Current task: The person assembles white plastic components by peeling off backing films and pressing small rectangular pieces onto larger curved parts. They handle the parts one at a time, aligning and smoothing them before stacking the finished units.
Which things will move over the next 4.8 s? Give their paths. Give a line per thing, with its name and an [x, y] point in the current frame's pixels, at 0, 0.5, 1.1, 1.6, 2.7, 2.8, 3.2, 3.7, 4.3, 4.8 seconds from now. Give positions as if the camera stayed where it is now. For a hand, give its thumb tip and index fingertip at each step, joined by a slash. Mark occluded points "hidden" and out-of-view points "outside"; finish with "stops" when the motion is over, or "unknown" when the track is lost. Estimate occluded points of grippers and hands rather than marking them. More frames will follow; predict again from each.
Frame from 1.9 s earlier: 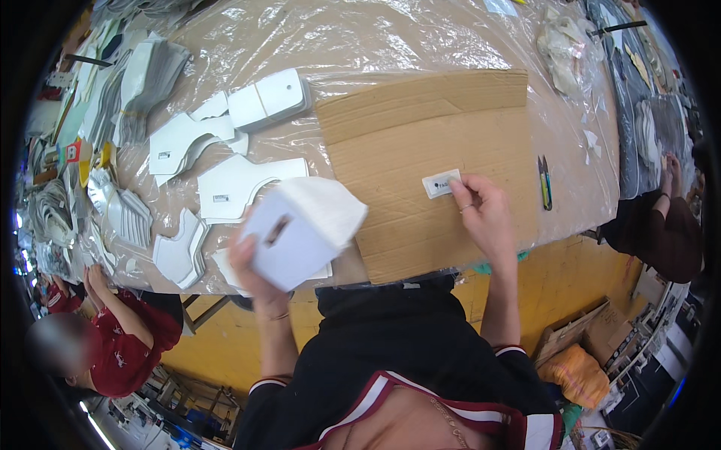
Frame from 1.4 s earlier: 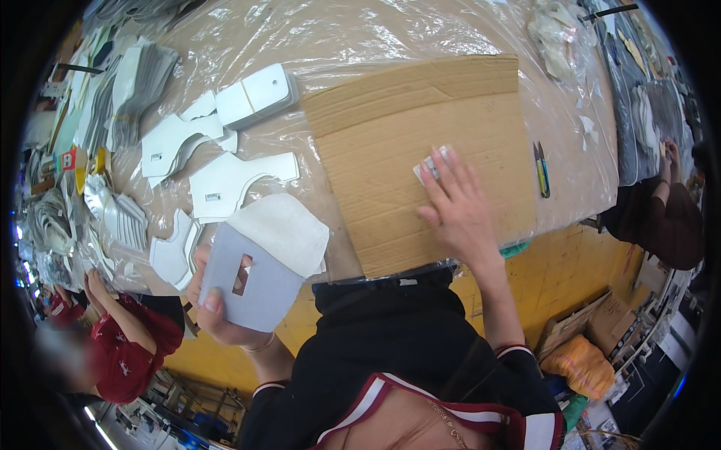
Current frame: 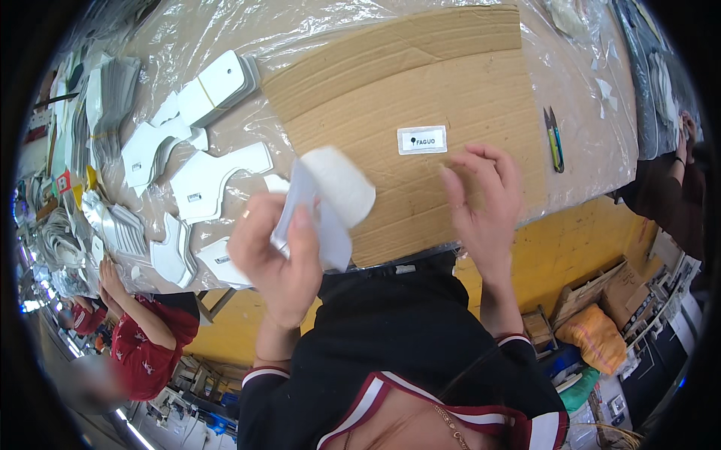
small white FAGUO label: [422, 139] [422, 139] [420, 131] [421, 152] [428, 160] [433, 165] [432, 165] [428, 166] [428, 160] [430, 159]
white curved panel with rectangular slot: [319, 211] [288, 146] [302, 148] stops
left hand: [295, 208]/[304, 210] [381, 133]/[381, 112] [425, 157]/[433, 138] [419, 161]/[418, 154] [427, 143]/[426, 132] [443, 144]/[436, 132] [445, 146]/[433, 134] [447, 149]/[429, 130] [408, 191]/[417, 163] [416, 211]/[423, 171]
right hand: [446, 176]/[457, 160] [463, 146]/[469, 139] [453, 156]/[457, 149] [437, 160]/[433, 162] [445, 159]/[452, 167] [443, 158]/[450, 165] [440, 164]/[448, 166] [437, 169]/[445, 167] [442, 161]/[448, 162] [442, 155]/[451, 160]

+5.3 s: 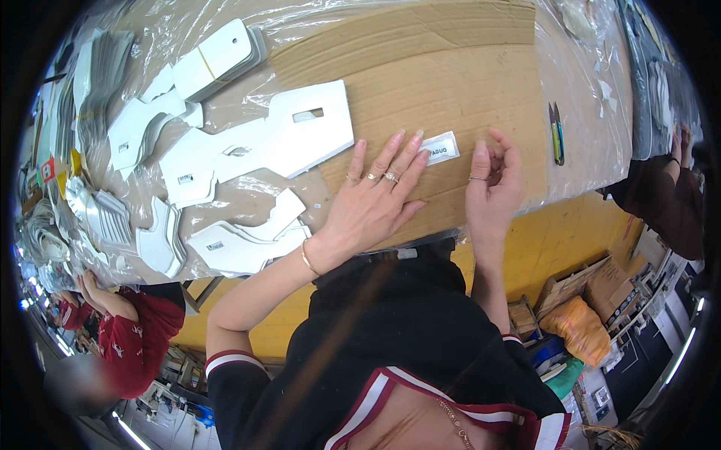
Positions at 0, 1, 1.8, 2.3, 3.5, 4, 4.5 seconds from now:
small white FAGUO label: [436, 148] [435, 145] [435, 146] [434, 144] [419, 141] [422, 138] [420, 144]
right hand: [475, 145]/[487, 131] [450, 146]/[459, 147] [447, 141]/[456, 142] [461, 153]/[470, 128] [425, 169]/[439, 129] [447, 156]/[464, 122] [417, 129]/[423, 106]

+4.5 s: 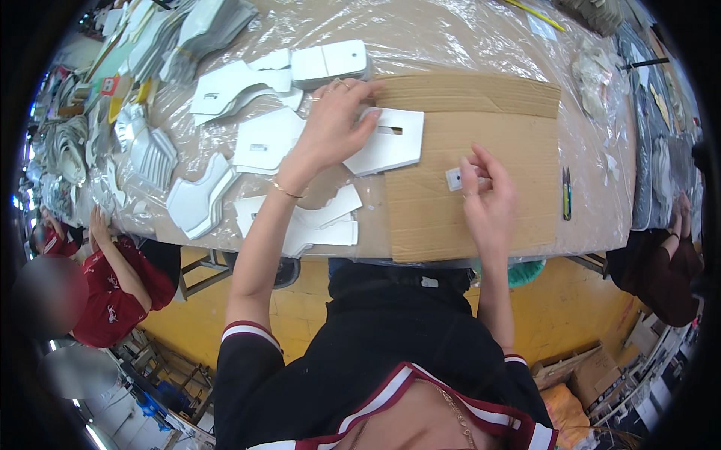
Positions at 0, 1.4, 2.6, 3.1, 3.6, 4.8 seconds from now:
white curved panel with rectangular slot: [376, 144] [459, 232] [446, 204] stops
left hand: [374, 115]/[382, 86] [415, 232]/[422, 225] [448, 194]/[440, 189] [437, 192]/[428, 181] stops
right hand: [464, 166]/[470, 152] [518, 224]/[529, 216] [488, 176]/[492, 167] [483, 180]/[489, 171] stops

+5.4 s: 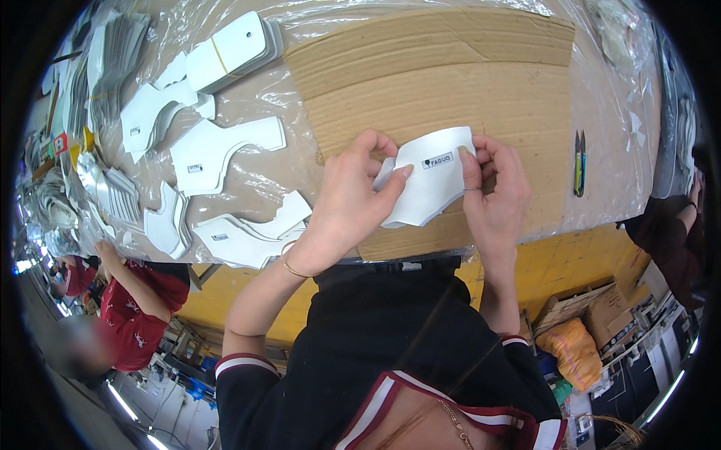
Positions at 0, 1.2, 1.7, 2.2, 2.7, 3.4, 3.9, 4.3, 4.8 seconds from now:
left hand: [403, 171]/[389, 156] [411, 173]/[389, 163] [414, 172]/[393, 163] [405, 177]/[401, 163] [409, 183]/[424, 157] [410, 187]/[435, 161] [414, 183]/[426, 158] [413, 183]/[414, 168] [413, 191]/[413, 167]
right hand: [465, 153]/[473, 142] [466, 152]/[474, 143] [467, 153]/[474, 142] [465, 152]/[472, 141] [467, 154]/[471, 138] [466, 174]/[454, 155] [459, 177]/[449, 146] [461, 179]/[472, 142] [455, 175]/[465, 142]

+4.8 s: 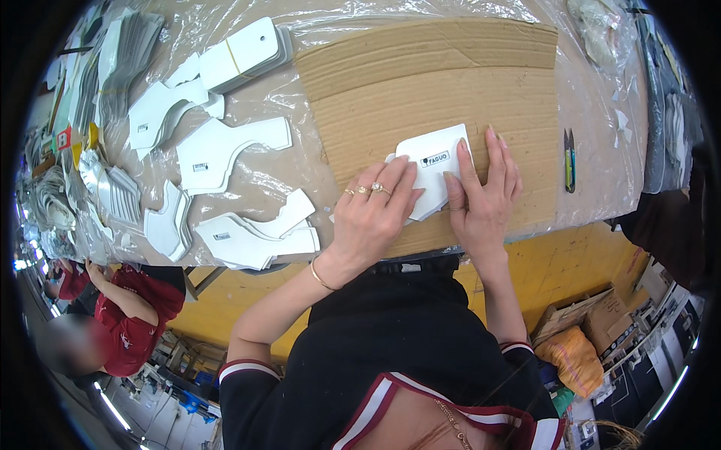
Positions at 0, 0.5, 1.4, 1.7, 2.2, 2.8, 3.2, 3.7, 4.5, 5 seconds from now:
small white FAGUO label: [435, 159] [435, 157] [435, 162] [438, 158] [439, 156] [439, 190] [430, 227] [425, 217] [427, 200] [385, 163]
white curved panel with rectangular slot: [425, 177] [425, 175] [425, 180] [428, 176] [431, 174] [428, 207] [398, 256] [402, 240] [415, 217] [415, 167]
left hand: [412, 192]/[411, 167] [407, 185]/[410, 149] [413, 193]/[426, 157] [415, 189]/[425, 154] [409, 189]/[426, 158] [428, 201]/[425, 139] [420, 254]/[424, 225] [412, 218]/[408, 214] [419, 225]/[408, 195] [372, 185]/[351, 137]
right hand: [451, 176]/[460, 144] [450, 174]/[459, 141] [440, 187]/[435, 176] [440, 180]/[434, 167] [457, 161]/[474, 137] [471, 174]/[483, 164] [465, 196]/[478, 179] [457, 197]/[482, 150] [448, 204]/[475, 150] [433, 246]/[449, 219]

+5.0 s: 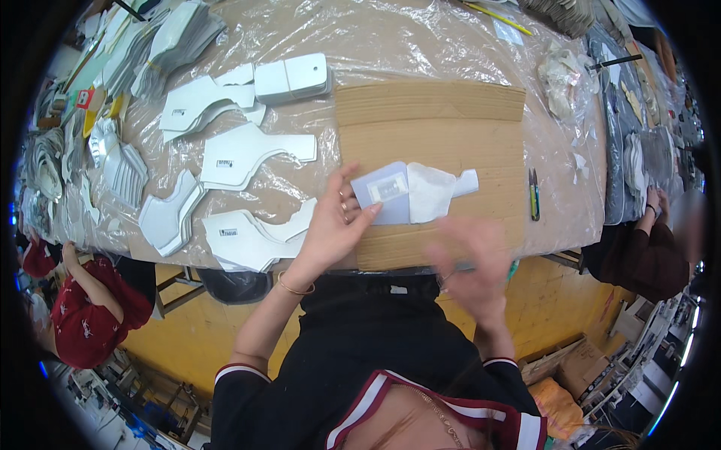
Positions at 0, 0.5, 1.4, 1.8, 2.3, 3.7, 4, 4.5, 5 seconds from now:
white curved panel with rectangular slot: [411, 193] [402, 190] [414, 187] [407, 188] [398, 184] [404, 189] [391, 188] [362, 206] [362, 206]
loose stack of labelled white panels: [252, 238] [252, 238] [252, 238] [252, 238] [252, 238] [252, 238] [252, 238] [242, 242] [259, 218]
left hand: [375, 204]/[361, 165] [447, 217]/[433, 193] [429, 216]/[427, 214] [390, 193]/[370, 171] [370, 156]/[362, 142] [427, 204]/[413, 154] [388, 178]/[357, 129] [233, 267]/[231, 260] [208, 264]/[213, 228]
right hand: [428, 248]/[442, 222] [463, 183]/[471, 179] [461, 203]/[473, 202] [449, 192]/[454, 184] [390, 177]/[421, 141] [485, 185]/[479, 156] [451, 174]/[452, 156] [264, 246]/[254, 186] [261, 210]/[264, 187]

